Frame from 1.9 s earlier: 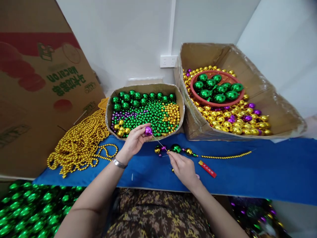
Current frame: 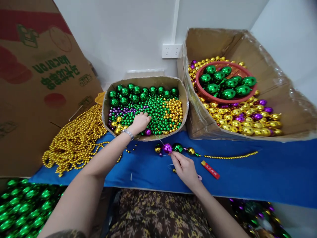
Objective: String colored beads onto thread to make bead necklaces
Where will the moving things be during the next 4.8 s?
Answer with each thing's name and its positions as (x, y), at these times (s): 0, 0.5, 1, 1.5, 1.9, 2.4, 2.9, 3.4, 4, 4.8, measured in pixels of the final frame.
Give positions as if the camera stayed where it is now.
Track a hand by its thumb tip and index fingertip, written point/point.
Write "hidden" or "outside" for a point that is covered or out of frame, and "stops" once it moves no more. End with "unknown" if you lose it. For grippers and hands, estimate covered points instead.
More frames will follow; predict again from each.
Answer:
long beading needle: (162, 143) (164, 140) (159, 140) (160, 141) (162, 142) (154, 142) (155, 141) (158, 144) (157, 145) (161, 148)
small green bead: hidden hidden (151, 130) (150, 132) (162, 142) (156, 145) (157, 143) (157, 144) (159, 147) (161, 149)
medium gold bead: hidden hidden hidden hidden hidden (140, 127) (146, 134) (151, 139) (150, 140) (151, 143)
left hand: (146, 120)/(149, 122) (151, 119)/(152, 119) (150, 127)/(151, 126) (150, 130)/(153, 127) (145, 132)/(146, 126) (143, 128)/(143, 122) (151, 139)/(150, 129) (151, 139)/(150, 132) (151, 143)/(150, 134) (152, 147)/(153, 135)

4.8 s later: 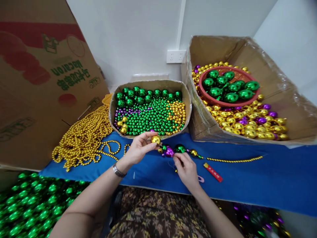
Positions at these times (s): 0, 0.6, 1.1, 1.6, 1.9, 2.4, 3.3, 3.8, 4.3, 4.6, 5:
long beading needle: (164, 147) (165, 148) (172, 148) (170, 147) (168, 147) (164, 146) (161, 162) (164, 151) (247, 78) outside outside
medium purple bead: (169, 152) (169, 152) (175, 154) (173, 154) (173, 154) (171, 154) (164, 167) (166, 166) hidden hidden hidden
small green bead: (164, 148) (164, 148) (173, 149) (171, 148) (169, 148) (165, 148) (162, 164) hidden hidden hidden hidden
medium gold bead: (156, 141) (157, 142) (169, 143) (165, 143) (162, 143) (159, 142) (158, 160) (167, 161) hidden hidden hidden
small purple bead: hidden hidden hidden hidden (145, 110) (149, 130) (156, 158) hidden hidden hidden (166, 167)
left hand: (156, 144)/(158, 134) (159, 145)/(159, 135) (147, 116)/(149, 116) (139, 112)/(139, 111) (144, 110)/(145, 109) (149, 127)/(150, 128) (155, 154)/(155, 153) (157, 141)/(158, 138) (194, 182)/(199, 168) (177, 183)/(177, 178) (172, 175)/(161, 161)
right hand: (175, 157)/(172, 156) (175, 158)/(172, 156) (177, 154)/(176, 148) (177, 155)/(176, 149) (178, 155)/(177, 149) (176, 157)/(175, 150) (171, 168)/(166, 160) (170, 155)/(166, 157) (222, 128)/(202, 130) (287, 130)/(275, 133) outside/(309, 142)

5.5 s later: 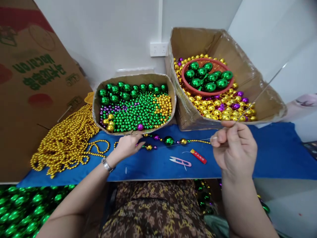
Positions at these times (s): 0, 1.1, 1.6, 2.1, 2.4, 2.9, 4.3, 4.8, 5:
long beading needle: (267, 86) (191, 117) (182, 122) (177, 122) (176, 123) (165, 128) (155, 144) (155, 146) (152, 140)
large green bead: hidden hidden hidden hidden hidden (133, 93) (144, 138) (148, 140) (155, 144)
bunch of medium gold beads: (109, 122) hidden (113, 127) (149, 123) (151, 122) stops
left hand: (144, 142)/(143, 138) (132, 110)/(131, 109) (122, 116)/(118, 114) (152, 112)/(153, 113) (135, 97)/(133, 94) (135, 93)/(133, 92) (144, 138)/(147, 127) (148, 141)/(150, 131) (148, 141)/(151, 131)
right hand: (233, 125)/(225, 123) (189, 137)/(184, 134) (182, 141)/(177, 138) (176, 141)/(171, 139) (177, 140)/(172, 139) (169, 140)/(164, 139) (163, 150)/(159, 150) stops

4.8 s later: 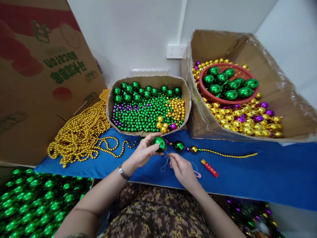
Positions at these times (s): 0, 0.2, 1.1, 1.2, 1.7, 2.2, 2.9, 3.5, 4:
long beading needle: (165, 151) (163, 144) (172, 137) (172, 137) (165, 139) (167, 140) (174, 135) stops
large green bead: (159, 144) (166, 149) (176, 144) (176, 144) (169, 146) (169, 145) (179, 144) stops
small gold bead: hidden hidden hidden (172, 110) (157, 128) (164, 137) (174, 135) stops
left hand: (160, 145)/(162, 135) (161, 146)/(164, 135) (170, 113)/(172, 113) (171, 112)/(172, 111) (157, 125)/(161, 125) (163, 134)/(164, 125) (171, 120)/(173, 119) (169, 121)/(170, 118) (176, 125)/(177, 122)
right hand: (172, 158)/(167, 156) (173, 157)/(170, 157) (181, 154)/(178, 154) (182, 155)/(178, 154) (177, 157)/(172, 155) (177, 156)/(172, 154) (184, 155)/(180, 155) stops

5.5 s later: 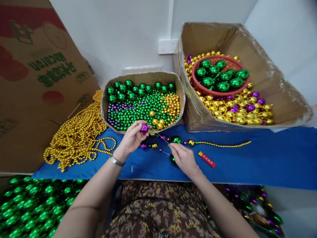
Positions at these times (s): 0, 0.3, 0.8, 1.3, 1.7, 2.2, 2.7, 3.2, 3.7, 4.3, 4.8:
long beading needle: (162, 138) (162, 140) (160, 142) (161, 145) (159, 138) (159, 136) (159, 137) (162, 134) (165, 134) (160, 135) (160, 137)
medium purple bead: (144, 128) (145, 129) (151, 134) (155, 140) (164, 142) (164, 141) (164, 141) (167, 139) (170, 139) (165, 141) (165, 142)
small green bead: hidden hidden hidden hidden hidden (150, 124) (149, 125) (160, 131) (165, 133) (159, 135) (160, 137)
medium gold bead: hidden hidden hidden hidden hidden hidden hidden hidden (152, 118) (152, 126) (154, 130)
left hand: (143, 124)/(146, 123) (144, 125)/(147, 124) (152, 131)/(153, 130) (156, 139)/(157, 132) (139, 122)/(141, 122) (149, 123)/(150, 122) (148, 123)/(150, 123) (154, 123)/(156, 122) (154, 119)/(157, 114) (153, 125)/(155, 121) (155, 130)/(157, 123)

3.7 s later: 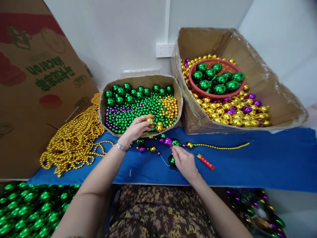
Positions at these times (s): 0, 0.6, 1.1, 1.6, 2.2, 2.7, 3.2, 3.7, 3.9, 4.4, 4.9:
long beading needle: (163, 137) (159, 139) (158, 140) (158, 140) (162, 140) (160, 140) (156, 142) (155, 145) (151, 152) (158, 161) (159, 142)
medium purple bead: (168, 142) (163, 144) (163, 145) (164, 145) (166, 147) (165, 146) (162, 149) (161, 151) (157, 158) (164, 166) hidden
small green bead: (163, 136) (158, 138) (158, 140) (159, 140) (162, 141) (161, 140) (157, 143) (156, 146) (152, 153) (160, 163) hidden
medium gold bead: (150, 122) (150, 130) (152, 134) (149, 133) (158, 133) (156, 134) (151, 137) (149, 141) (147, 148) (156, 159) (164, 159)
small purple bead: hidden hidden hidden hidden hidden hidden (142, 128) (142, 134) (142, 144) (152, 156) hidden
left hand: (152, 122)/(155, 117) (150, 128)/(153, 125) (152, 134)/(155, 127) (151, 132)/(151, 128) (135, 115)/(136, 114) (125, 108)/(124, 107) (141, 127)/(143, 125) (143, 133)/(141, 130) (144, 144)/(142, 139) (152, 153)/(151, 154) (158, 134)/(155, 136)
right hand: (173, 150)/(169, 147) (169, 151)/(165, 149) (170, 152)/(165, 148) (170, 151)/(168, 145) (168, 151)/(170, 145) (168, 150)/(169, 145) (168, 153)/(166, 148) (167, 155)/(165, 150) (163, 162)/(159, 155) (169, 169)/(163, 159) (164, 152)/(159, 151)

